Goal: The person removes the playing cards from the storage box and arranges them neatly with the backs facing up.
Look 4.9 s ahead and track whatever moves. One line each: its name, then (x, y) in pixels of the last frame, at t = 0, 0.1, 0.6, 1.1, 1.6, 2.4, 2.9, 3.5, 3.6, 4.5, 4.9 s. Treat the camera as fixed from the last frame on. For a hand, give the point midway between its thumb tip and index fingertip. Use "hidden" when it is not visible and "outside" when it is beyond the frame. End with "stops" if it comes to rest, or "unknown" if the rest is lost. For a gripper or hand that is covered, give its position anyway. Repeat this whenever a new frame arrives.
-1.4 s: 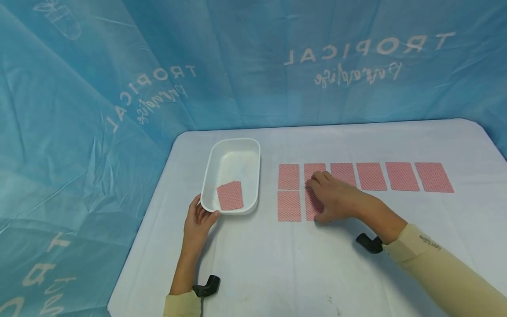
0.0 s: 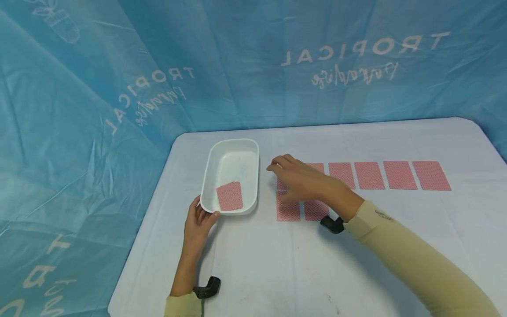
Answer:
right hand: (275, 182) (273, 182) (262, 182) (249, 181) (242, 184) (231, 195) (227, 197) (228, 198) (228, 198) (232, 204) (234, 203)

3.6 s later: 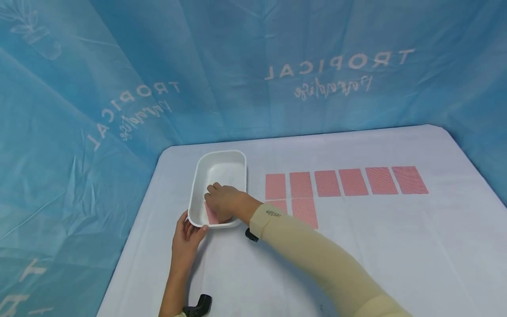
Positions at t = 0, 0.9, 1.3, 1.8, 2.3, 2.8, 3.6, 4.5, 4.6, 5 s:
red-backed playing card: (216, 210) (215, 209) (216, 208) (216, 207) (217, 201) (217, 197) (226, 192) (236, 191) (238, 191) (245, 190)
right hand: (216, 209) (220, 215) (222, 214) (217, 213) (217, 205) (216, 200) (226, 194) (236, 192) (239, 193) (245, 192)

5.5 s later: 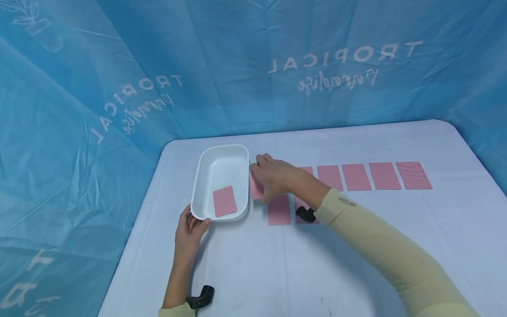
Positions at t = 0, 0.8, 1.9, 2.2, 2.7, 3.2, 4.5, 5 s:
red-backed playing card: (258, 185) (268, 186) (282, 190) (285, 190) (296, 190) (302, 192) (318, 202) (324, 204)
right hand: (258, 186) (267, 188) (282, 192) (285, 191) (296, 191) (302, 194) (317, 204) (323, 205)

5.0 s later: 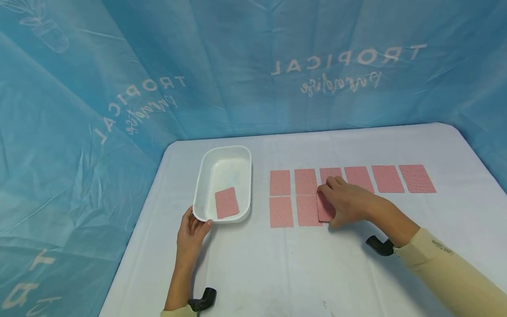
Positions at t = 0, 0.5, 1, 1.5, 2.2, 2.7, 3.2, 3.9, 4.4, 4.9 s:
red-backed playing card: (328, 206) (335, 208) (337, 210) (338, 209) stops
right hand: (326, 207) (332, 208) (333, 210) (335, 211) (323, 202) (306, 194) (296, 192) (272, 186) (255, 184) (239, 186)

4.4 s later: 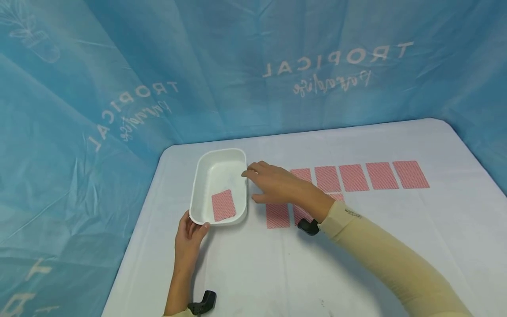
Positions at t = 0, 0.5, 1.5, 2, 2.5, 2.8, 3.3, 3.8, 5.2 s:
right hand: (249, 185) (234, 188) (225, 204) (222, 208) (224, 208) (224, 210) (225, 212) stops

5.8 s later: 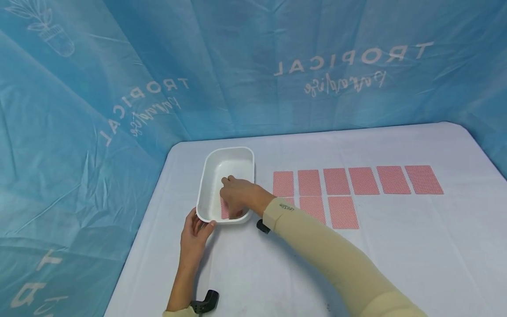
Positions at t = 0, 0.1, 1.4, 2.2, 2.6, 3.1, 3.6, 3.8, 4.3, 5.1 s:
red-backed playing card: (230, 204) (230, 204) (231, 204) (231, 205) (231, 204) (231, 204) (232, 201) (232, 198) (233, 192) (235, 187)
right hand: (234, 210) (235, 210) (229, 209) (229, 211) (231, 210) (231, 210) (232, 202) (229, 200) (230, 196) (232, 188)

